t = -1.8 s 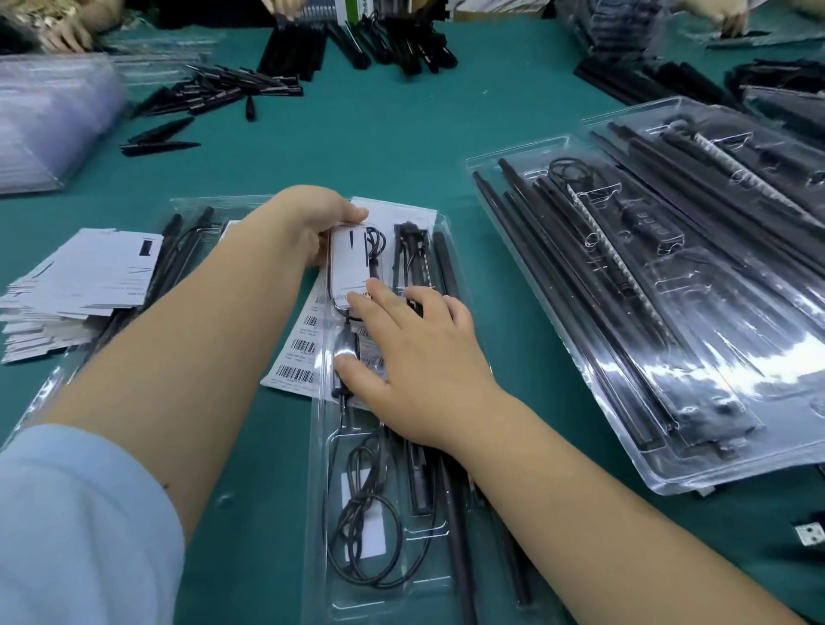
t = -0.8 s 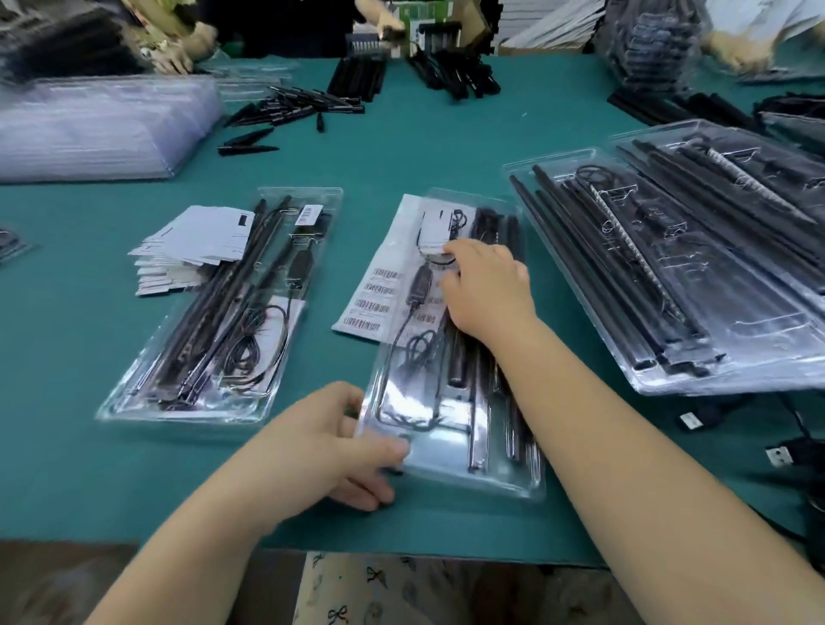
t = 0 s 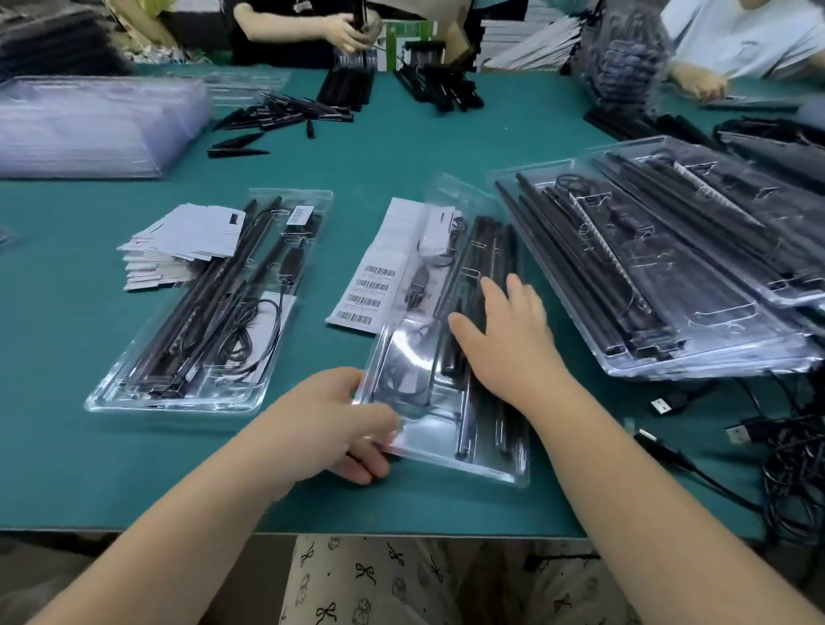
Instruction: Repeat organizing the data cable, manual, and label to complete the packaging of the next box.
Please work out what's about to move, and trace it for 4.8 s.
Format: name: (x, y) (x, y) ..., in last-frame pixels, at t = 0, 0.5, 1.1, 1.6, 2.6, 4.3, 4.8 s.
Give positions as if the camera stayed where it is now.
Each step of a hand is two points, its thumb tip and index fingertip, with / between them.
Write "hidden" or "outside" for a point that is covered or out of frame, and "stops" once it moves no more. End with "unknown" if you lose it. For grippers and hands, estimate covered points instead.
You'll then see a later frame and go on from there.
clear blister pack with lamp kit and manual: (451, 335) (445, 346) (426, 377) (420, 382) (424, 381) (458, 284) (396, 291)
left hand: (402, 418)/(393, 403) (415, 244)/(403, 265) (392, 223)/(388, 234) (390, 229)/(385, 237) (381, 228)/(376, 234) unknown
right hand: (455, 309)/(484, 270) (444, 325)/(460, 281) (417, 356)/(425, 302) (415, 358)/(423, 303) (413, 359)/(424, 304) (507, 415)/(497, 441) (434, 414)/(424, 441)

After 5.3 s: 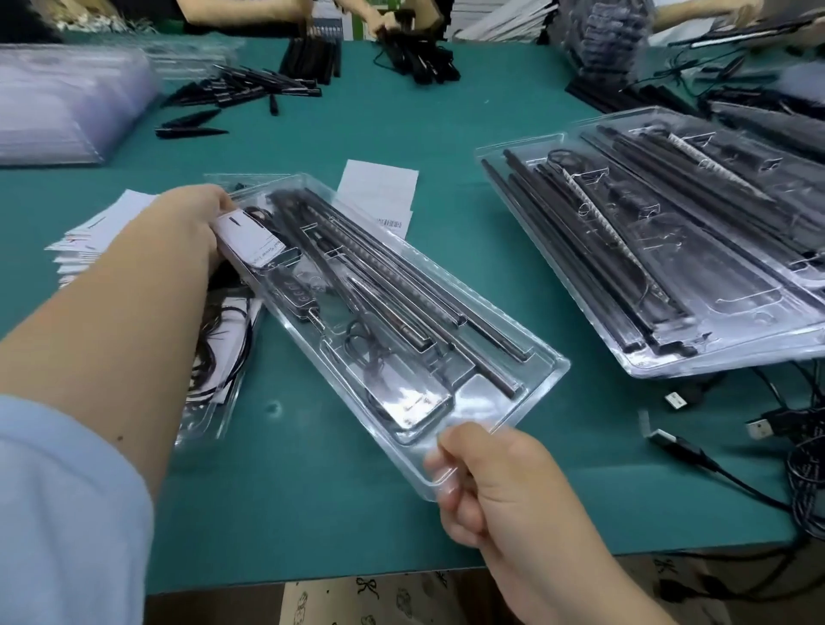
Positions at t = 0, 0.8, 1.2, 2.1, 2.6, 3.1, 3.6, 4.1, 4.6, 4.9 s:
clear blister pack with lamp kit and manual: (376, 316) (385, 280) (266, 201) (165, 312) (193, 321) (178, 306) (184, 293) (185, 299) (189, 305) (156, 289)
stack of white paper manuals: (97, 235) (97, 235) (97, 235) (97, 235) (97, 235) (97, 235) (156, 207) (137, 224) (105, 235) (105, 235)
left hand: (229, 219)/(220, 214) (210, 187)/(206, 184) outside/(5, 239) (90, 473)/(111, 480) (198, 461)/(231, 467) outside (174, 199)/(112, 213) (121, 215)/(90, 232) (235, 221)/(183, 170) (280, 297)/(241, 267)
right hand: (432, 448)/(425, 486) (458, 419)/(453, 452) (484, 237)/(478, 251) (297, 159)/(304, 175) (242, 311)/(260, 293) (262, 319)/(278, 279) (238, 346)/(218, 314) (236, 346)/(257, 281) (205, 337)/(243, 284) (274, 328)/(277, 306)

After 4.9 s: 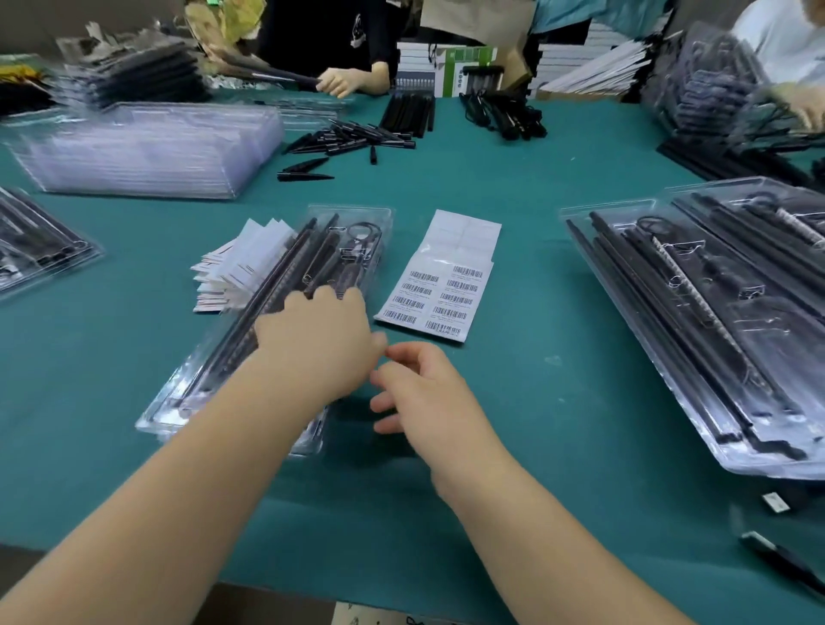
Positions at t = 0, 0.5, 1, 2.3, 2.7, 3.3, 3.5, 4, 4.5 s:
clear blister pack with black lamp rods: (703, 322) (703, 322) (731, 321) (620, 327) (596, 339) (579, 324) (568, 315) (563, 308) (565, 300)
left hand: (372, 334)/(342, 303) (518, 308)/(501, 309) (644, 342)/(647, 345) (563, 348)/(582, 344) (548, 345)/(574, 348) (552, 333)/(571, 331) (547, 335)/(561, 318) (546, 331)/(562, 325) (543, 324)/(560, 318)
right hand: (372, 364)/(376, 345) (533, 416)/(536, 388) (795, 435)/(739, 400) unknown

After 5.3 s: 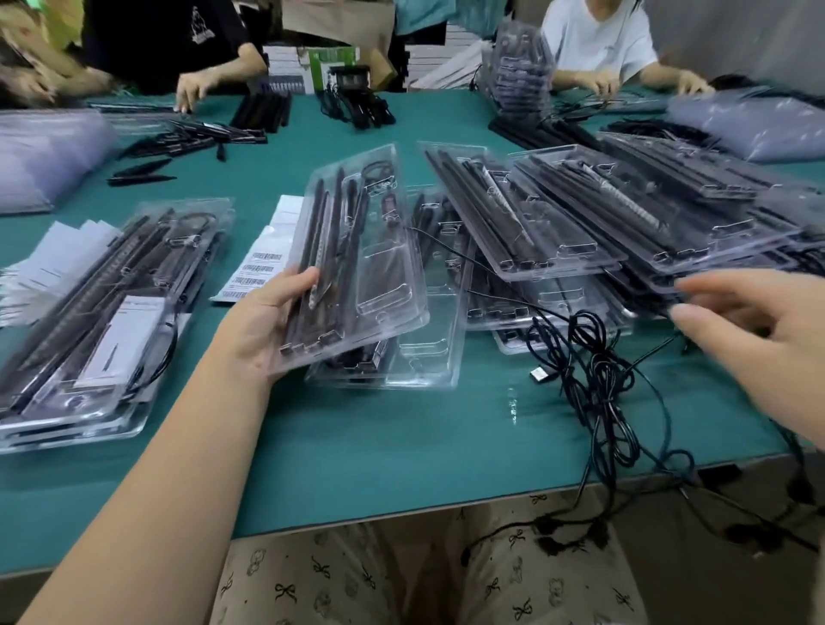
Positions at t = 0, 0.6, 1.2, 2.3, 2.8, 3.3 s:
clear blister pack with black lamp rods: (351, 258) (346, 239) (349, 234) (271, 198) (268, 189) (335, 244)
clear blister pack with black lamp rods: (412, 329) (440, 340) (381, 383) (454, 262) stops
clear blister pack with black lamp rods: (509, 213) (509, 213) (520, 242) (439, 213) stops
black USB cable with inline switch: (593, 374) (688, 271) (497, 325) (480, 368) (640, 141) (318, 445)
left hand: (322, 274)/(340, 258) (313, 258)/(320, 235) (312, 253)/(323, 237) (253, 230)/(272, 223) (252, 237)/(267, 225) (298, 249)/(331, 256)
right hand: (660, 315)/(646, 289) (637, 271)/(649, 260) (441, 358)/(432, 338) (489, 357)/(490, 319) (639, 115)/(622, 199) (341, 265)/(338, 264)

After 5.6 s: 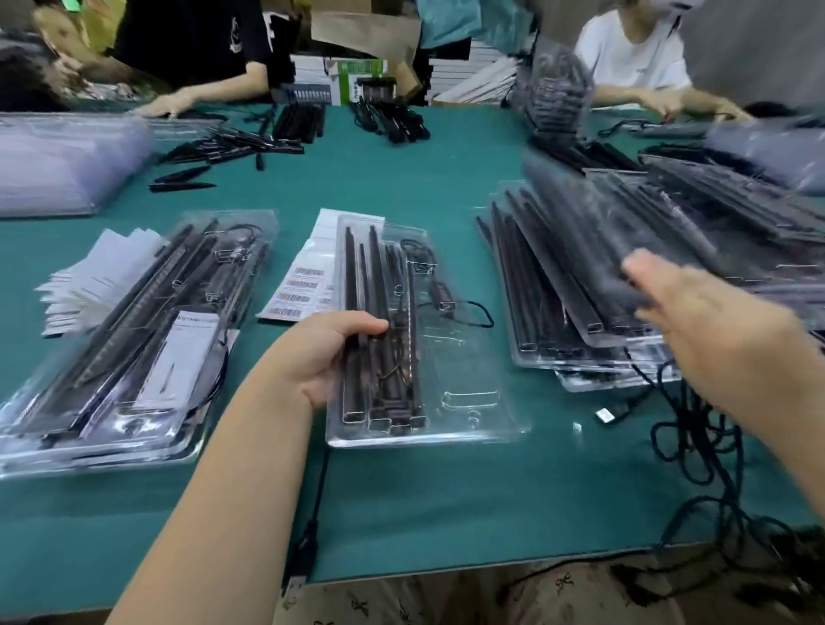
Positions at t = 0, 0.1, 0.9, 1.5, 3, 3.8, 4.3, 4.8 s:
clear blister pack with black lamp rods: (412, 335) (413, 335) (378, 286) (361, 268) (382, 302) (369, 311) (359, 307) (362, 314)
black USB cable with inline switch: (309, 528) (308, 529) (290, 531) (508, 406) (513, 506) stops
left hand: (387, 330)/(403, 327) (387, 332)/(401, 331) (344, 289)/(373, 296) (338, 276)/(348, 275) (463, 397)/(435, 330) (448, 373)/(448, 339) (386, 306)/(392, 292) (135, 301)/(114, 243)

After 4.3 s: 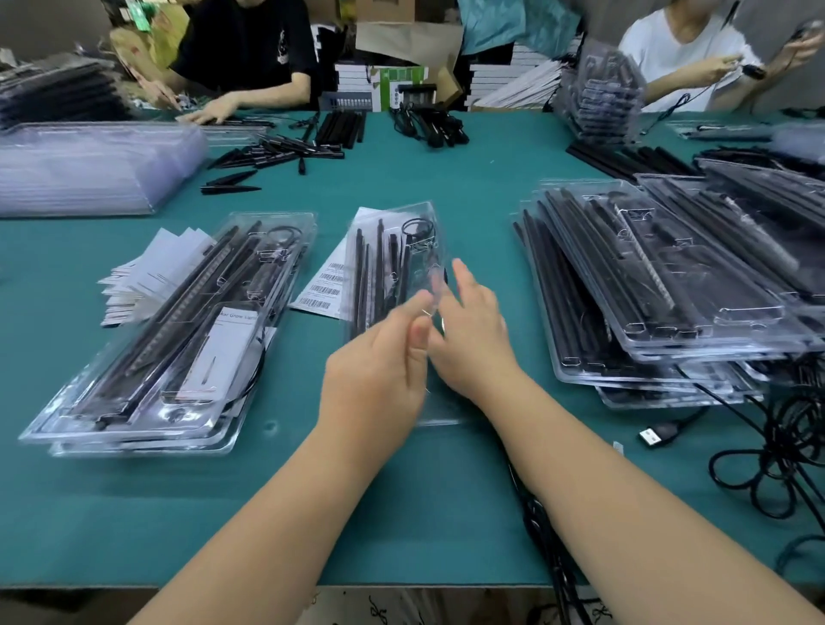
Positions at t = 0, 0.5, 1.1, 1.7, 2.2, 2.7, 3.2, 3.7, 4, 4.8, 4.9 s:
black USB cable with inline switch: (539, 528) (539, 528) (543, 515) (479, 485) (420, 391) (418, 321) (412, 267) (404, 280) (418, 285) (421, 297) (421, 294)
left hand: (420, 310)/(426, 296) (182, 296)/(166, 240) (359, 311)/(357, 263) (453, 317)/(453, 343) (404, 254)/(415, 268) (425, 248)/(453, 284) (398, 247)/(428, 249) (422, 288)/(422, 285) (440, 293)/(439, 295) (457, 304)/(436, 286) (453, 308)/(435, 288)
right hand: (425, 312)/(434, 272) (426, 315)/(430, 286) (480, 338)/(484, 350) (443, 294)/(450, 286) (408, 362)/(429, 426) (421, 333)/(403, 332) (457, 386)/(483, 432) (476, 283)/(482, 286) (468, 289)/(476, 217) (496, 268)/(451, 303) (482, 277)/(451, 297)

